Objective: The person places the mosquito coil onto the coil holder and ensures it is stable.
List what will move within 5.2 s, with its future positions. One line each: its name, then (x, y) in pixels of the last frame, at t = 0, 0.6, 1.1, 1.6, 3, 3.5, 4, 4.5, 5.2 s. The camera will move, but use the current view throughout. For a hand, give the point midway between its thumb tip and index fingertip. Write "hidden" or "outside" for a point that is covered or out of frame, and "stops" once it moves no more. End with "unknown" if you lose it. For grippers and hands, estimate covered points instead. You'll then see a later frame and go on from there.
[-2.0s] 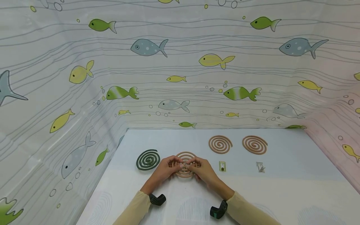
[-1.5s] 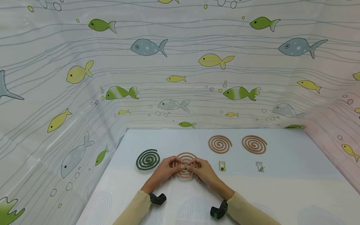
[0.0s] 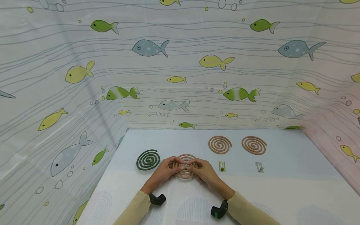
left hand: (179, 167) (179, 164) (178, 163) (176, 158) (200, 148) (206, 146) (209, 145) stops
right hand: (184, 168) (186, 167) (190, 165) (193, 162) (213, 151) (221, 147) (227, 145) stops

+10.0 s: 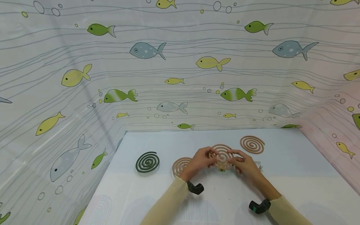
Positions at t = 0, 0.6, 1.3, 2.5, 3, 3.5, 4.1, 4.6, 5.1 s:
light brown mosquito coil: (222, 156) (222, 162) stops
left hand: (216, 158) (216, 165) stops
right hand: (225, 156) (225, 161) (224, 167) (224, 166) (222, 165) (222, 165) (224, 165) (222, 166) (221, 165)

